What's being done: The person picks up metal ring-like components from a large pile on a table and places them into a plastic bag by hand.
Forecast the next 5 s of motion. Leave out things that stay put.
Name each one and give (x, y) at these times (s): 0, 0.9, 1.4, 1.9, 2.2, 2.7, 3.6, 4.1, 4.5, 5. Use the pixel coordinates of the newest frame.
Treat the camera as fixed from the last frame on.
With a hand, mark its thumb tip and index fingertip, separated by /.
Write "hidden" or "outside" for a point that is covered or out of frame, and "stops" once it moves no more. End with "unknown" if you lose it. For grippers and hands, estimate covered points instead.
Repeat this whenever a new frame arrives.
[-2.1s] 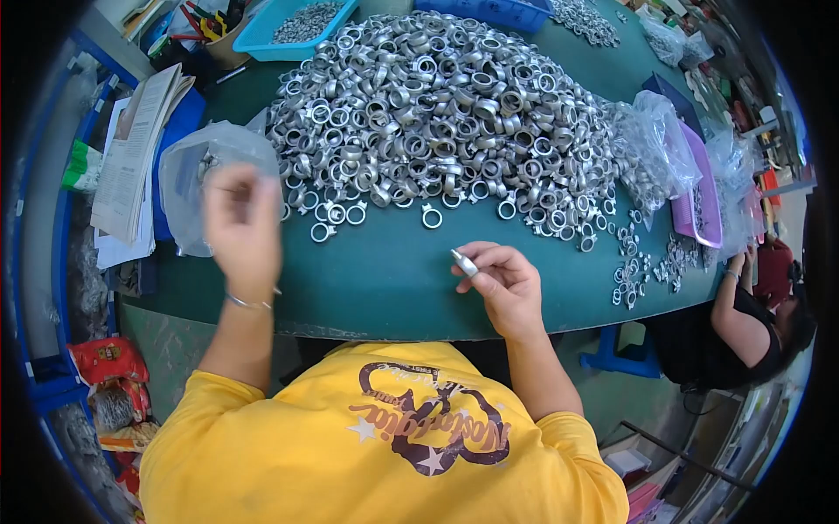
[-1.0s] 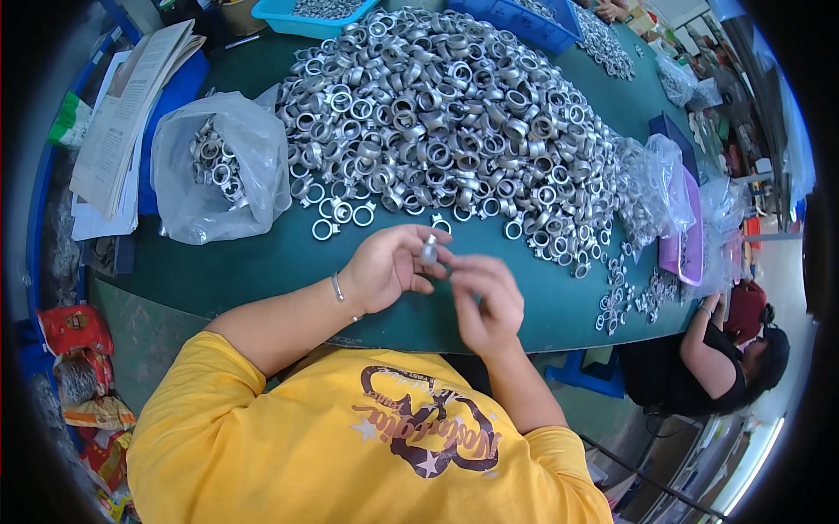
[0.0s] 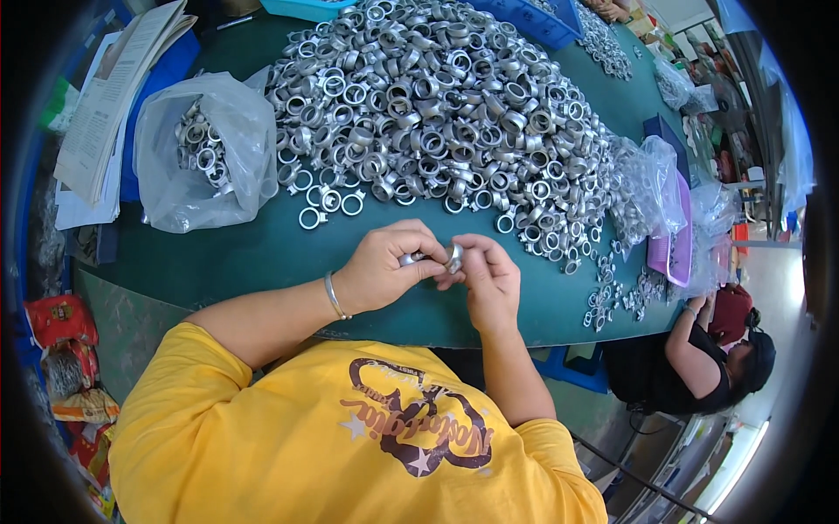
silver metal ring: (409, 259) (400, 234) (406, 250) (408, 260) (408, 262) (408, 254) (401, 239) (405, 252) stops
silver metal ring: (454, 258) (445, 223) (450, 258) (450, 259) (449, 261) (458, 259) (450, 232) (448, 250) (453, 252) (443, 254)
left hand: (439, 266)/(441, 258) (434, 237)/(433, 232) (442, 264)/(442, 250) (442, 271)/(443, 265) (441, 273)/(440, 269) (437, 263)/(434, 261) (430, 242)/(429, 241) (435, 262)/(435, 257) (437, 257)/(437, 255) unknown
right hand: (458, 259)/(454, 245) (443, 249)/(452, 244) (444, 272)/(454, 262) (462, 262)/(454, 249) (468, 254)/(452, 246) (466, 267)/(470, 246) (453, 228)/(454, 221) (451, 247)/(455, 237) (460, 246)/(462, 239) (442, 252)/(445, 245)

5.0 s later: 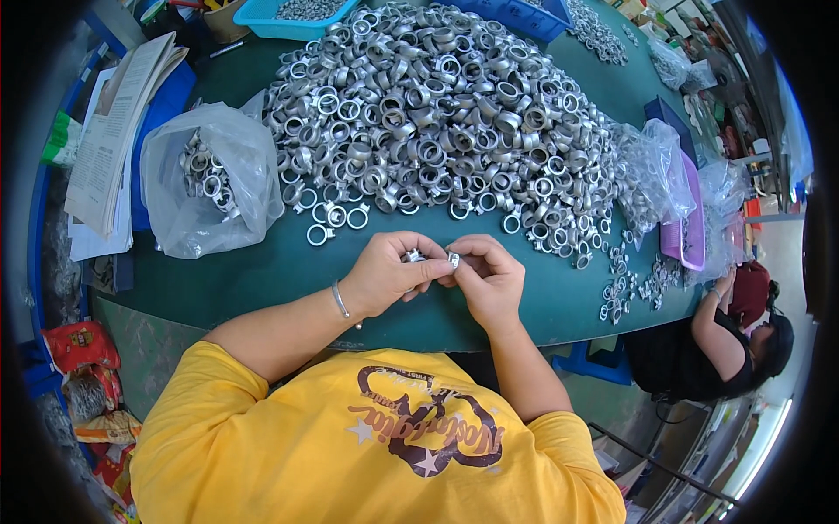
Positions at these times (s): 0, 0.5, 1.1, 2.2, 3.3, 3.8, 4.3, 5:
silver metal ring: (410, 256) (406, 255) (407, 248) (420, 271) (406, 253) (414, 273) (409, 265) (179, 171)
silver metal ring: (454, 259) (652, 200) hidden hidden hidden hidden hidden hidden
silver metal ring: hidden hidden hidden (463, 272) (420, 249) (425, 271) (421, 263) (185, 166)
silver metal ring: hidden hidden hidden hidden (462, 249) (459, 267) (451, 263) (189, 161)
right hand: (452, 258)/(454, 250) (658, 197)/(660, 191) (491, 221)/(493, 213) (468, 280)/(472, 261) (475, 248)/(469, 236) (460, 264)/(464, 254) (463, 281)/(462, 271) (466, 247)/(466, 240)

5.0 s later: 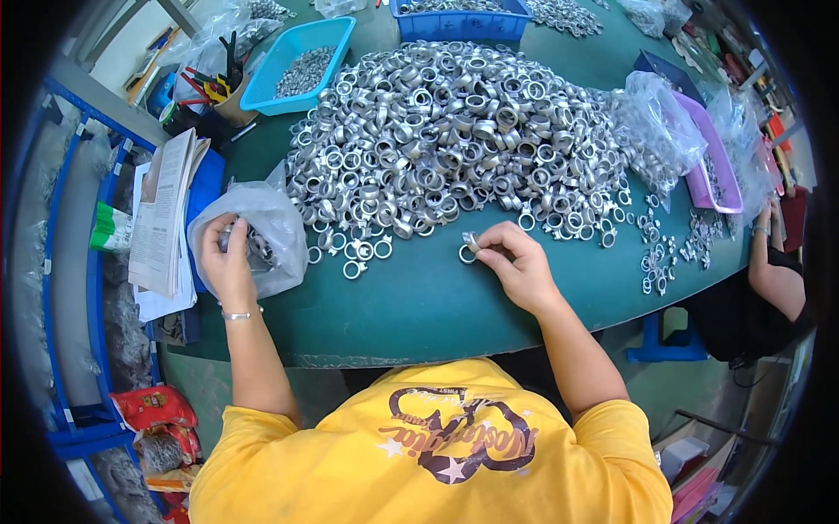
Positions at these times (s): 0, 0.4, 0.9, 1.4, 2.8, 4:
silver metal ring: (471, 242) (472, 268) (446, 281) (424, 277) (429, 286) (436, 279)
silver metal ring: (467, 254) (467, 254) (467, 254) (457, 267) (493, 242) (465, 270)
left hand: (238, 221)/(234, 220) (458, 290)/(452, 270) (440, 261)/(459, 256) (453, 276)/(452, 268) (440, 262)/(441, 262) (457, 284)/(455, 278)
right hand: (483, 254)/(481, 247) (483, 280)/(483, 273) (482, 291)/(480, 291) (469, 266)/(468, 259) (500, 256)/(504, 251) (480, 275)/(479, 254)

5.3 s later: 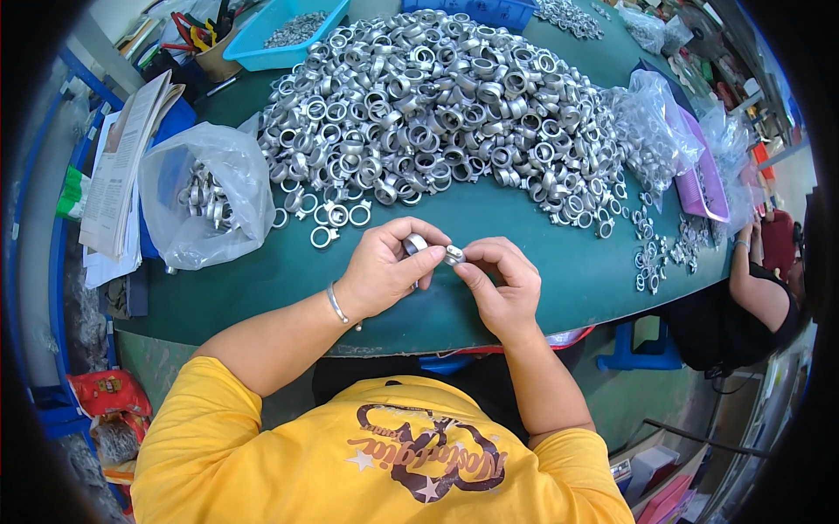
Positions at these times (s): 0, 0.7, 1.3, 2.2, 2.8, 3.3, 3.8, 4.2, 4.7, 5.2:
silver metal ring: (414, 245) (383, 254) (370, 248) (372, 241) (375, 248) (372, 272) (363, 254) (374, 279) (221, 233) hidden
silver metal ring: (454, 254) (680, 129) hidden hidden hidden hidden hidden hidden hidden hidden
silver metal ring: hidden hidden hidden (420, 239) (413, 242) (366, 237) (369, 247) (368, 240) (189, 204) hidden
silver metal ring: hidden hidden hidden hidden hidden (421, 202) (410, 234) (412, 230) (217, 195) hidden
silver metal ring: hidden hidden hidden hidden hidden hidden hidden hidden (417, 196) (404, 217)
left hand: (442, 251)/(444, 244) (405, 232)/(407, 228) (385, 225)/(385, 229) (401, 252)/(398, 242) (402, 257)/(406, 243) (392, 229)/(398, 230) (400, 253)/(398, 248) (389, 237)/(400, 236) (213, 179)/(218, 179) (371, 215)/(365, 210)
right hand: (458, 265)/(467, 254) (679, 134)/(676, 125) (429, 193)/(434, 187) (428, 256)/(432, 225) (418, 260)/(422, 237) (429, 210)/(426, 198) (422, 229)/(415, 221) (418, 245)/(417, 222) (423, 224)/(426, 212) (416, 237)/(417, 226)

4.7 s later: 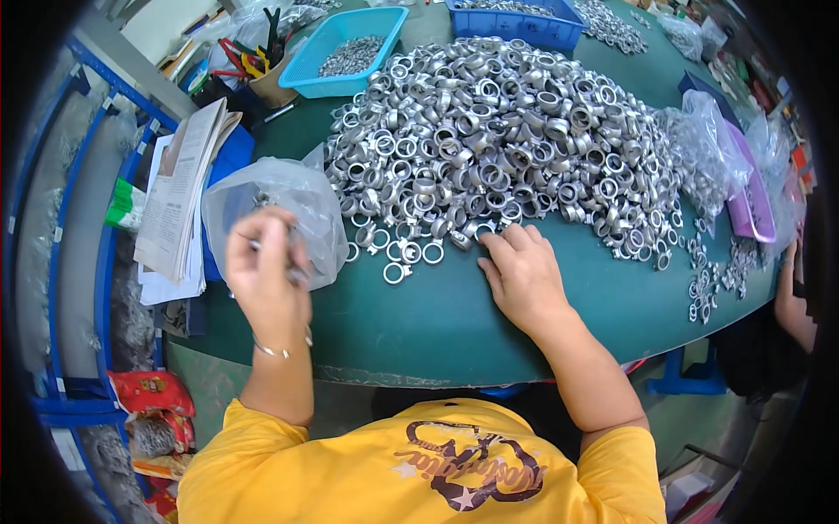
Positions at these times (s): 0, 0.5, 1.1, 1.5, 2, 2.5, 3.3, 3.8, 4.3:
silver metal ring: (484, 233) (473, 257) (478, 276) (470, 267) (422, 257) (433, 283) (422, 277) stops
silver metal ring: hidden hidden hidden hidden (471, 249) (475, 267) (479, 272) (450, 254) (438, 265)
silver metal ring: hidden hidden hidden hidden hidden (475, 240) (475, 240) (482, 244) (470, 257)
left hand: (283, 221)/(288, 220) (442, 256)/(436, 250) (469, 294)/(465, 285) (448, 246)/(463, 256) (456, 257)/(448, 245) (470, 291)/(464, 277) (460, 276)/(463, 257) (433, 235)/(458, 236) (461, 266)/(462, 261)
right hand: (490, 260)/(492, 249) (484, 276)/(486, 266) (498, 249)/(481, 255) (483, 284)/(483, 265) (474, 253)/(477, 243) (484, 249)/(469, 246) (472, 275)/(486, 261) (492, 253)/(488, 246) (476, 272)/(479, 263)

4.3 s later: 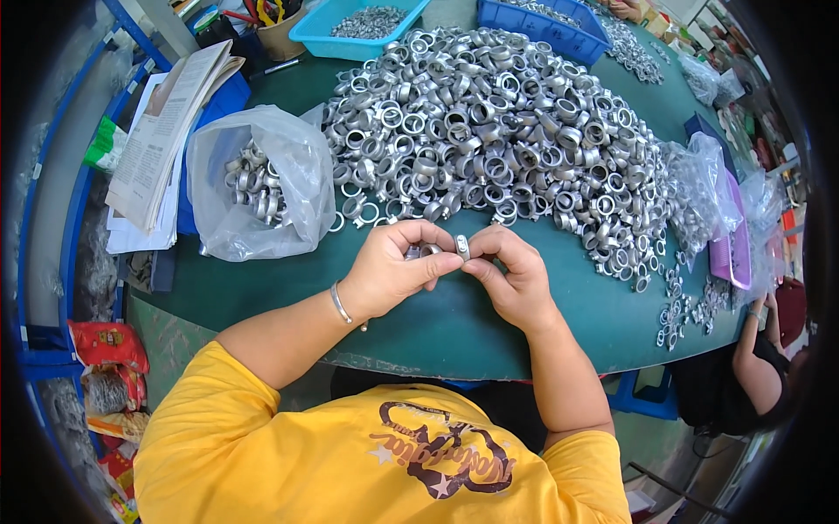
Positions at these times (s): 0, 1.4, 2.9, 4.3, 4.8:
silver metal ring: (413, 253) (421, 270) (297, 211) hidden hidden
silver metal ring: (429, 250) (420, 247) (269, 178) hidden hidden
silver metal ring: (461, 246) (426, 241) (284, 169) hidden hidden
silver metal ring: hidden (478, 222) (295, 173) hidden hidden
silver metal ring: hidden hidden (499, 227) (480, 256) (485, 261)
left hand: (453, 255)/(453, 250) (451, 248)/(452, 245) (289, 169)/(287, 157) (473, 274)/(471, 263) (466, 266)/(466, 253)
right hand: (465, 263)/(471, 255) (481, 238)/(486, 226) (499, 232)/(509, 218) (488, 251)/(482, 242) (495, 250)/(487, 236)

